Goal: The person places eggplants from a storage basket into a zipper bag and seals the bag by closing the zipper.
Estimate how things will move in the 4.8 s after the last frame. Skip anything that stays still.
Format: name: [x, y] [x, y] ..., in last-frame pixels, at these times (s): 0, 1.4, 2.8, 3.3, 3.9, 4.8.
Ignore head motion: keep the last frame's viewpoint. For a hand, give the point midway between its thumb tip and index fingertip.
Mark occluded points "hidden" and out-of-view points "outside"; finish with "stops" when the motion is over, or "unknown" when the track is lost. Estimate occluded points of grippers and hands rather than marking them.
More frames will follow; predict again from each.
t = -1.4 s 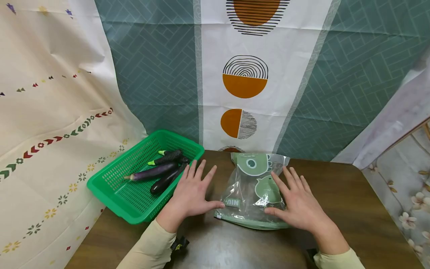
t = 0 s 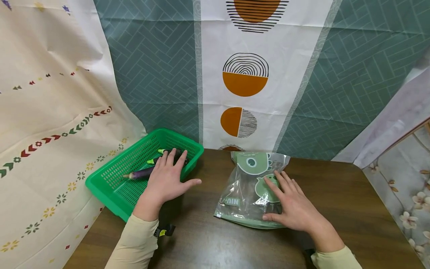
left hand: [190, 165] [167, 165] [157, 171] [156, 173] [155, 171] [157, 164]

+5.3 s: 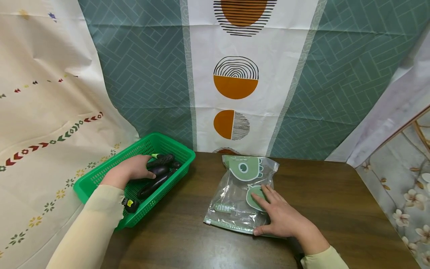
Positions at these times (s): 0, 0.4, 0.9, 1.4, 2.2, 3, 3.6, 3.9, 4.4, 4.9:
long purple eggplant with a pale stem: [150, 173] [150, 173] [151, 172] [152, 172] [152, 172] [152, 171] [150, 167] [150, 165] [149, 162] [154, 157]
left hand: [151, 167] [151, 167] [151, 169] [152, 170] [150, 175] [152, 172] [153, 168] [154, 164] [154, 160] [159, 155]

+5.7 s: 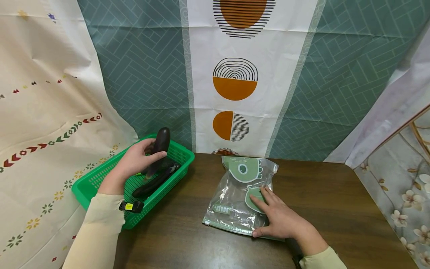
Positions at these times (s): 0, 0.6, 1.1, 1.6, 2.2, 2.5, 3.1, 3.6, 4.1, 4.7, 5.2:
long purple eggplant with a pale stem: [159, 152] [163, 150] [170, 153] [169, 151] [175, 153] [180, 157] [190, 166] [192, 171] stops
left hand: [160, 147] [165, 146] [171, 147] [170, 145] [176, 148] [180, 152] [190, 161] [193, 165] stops

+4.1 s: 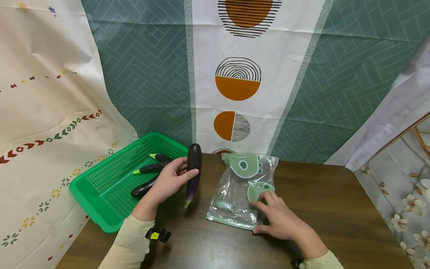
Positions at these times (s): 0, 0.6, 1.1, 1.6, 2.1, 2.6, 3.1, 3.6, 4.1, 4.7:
long purple eggplant with a pale stem: [193, 173] [193, 173] [193, 173] [193, 174] [193, 174] [193, 174] [193, 174] [194, 175] [198, 179] [205, 182]
left hand: [194, 166] [194, 166] [194, 166] [194, 167] [194, 168] [193, 168] [194, 167] [195, 169] [199, 173] [207, 178]
right hand: [250, 218] [250, 220] [251, 220] [253, 219] [259, 215] [261, 211] [261, 207] [260, 197] [260, 193] [259, 192]

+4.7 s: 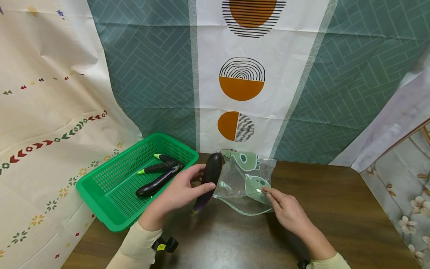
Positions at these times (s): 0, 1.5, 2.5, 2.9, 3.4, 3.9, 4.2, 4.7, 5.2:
long purple eggplant with a pale stem: [209, 182] [227, 208] [227, 216] [225, 215] [223, 213] stops
left hand: [212, 178] [232, 209] [229, 220] [229, 216] [226, 215] [225, 216] [224, 216] [223, 213] [222, 218]
right hand: [263, 192] [263, 192] [259, 194] [259, 195] [258, 196] [259, 198] [260, 201] stops

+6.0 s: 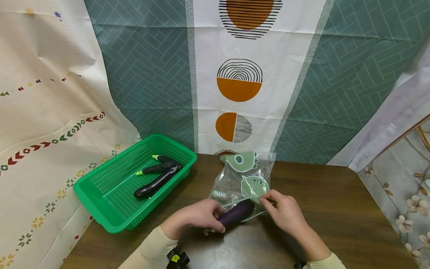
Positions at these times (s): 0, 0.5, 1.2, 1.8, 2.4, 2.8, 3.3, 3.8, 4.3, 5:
long purple eggplant with a pale stem: [232, 216] [237, 216] [239, 215] [242, 212] [244, 207] [241, 199] [242, 196] [243, 194] [244, 194] [245, 191]
left hand: [223, 228] [222, 230] [221, 231] [228, 224] [230, 215] [234, 208] [237, 212] stops

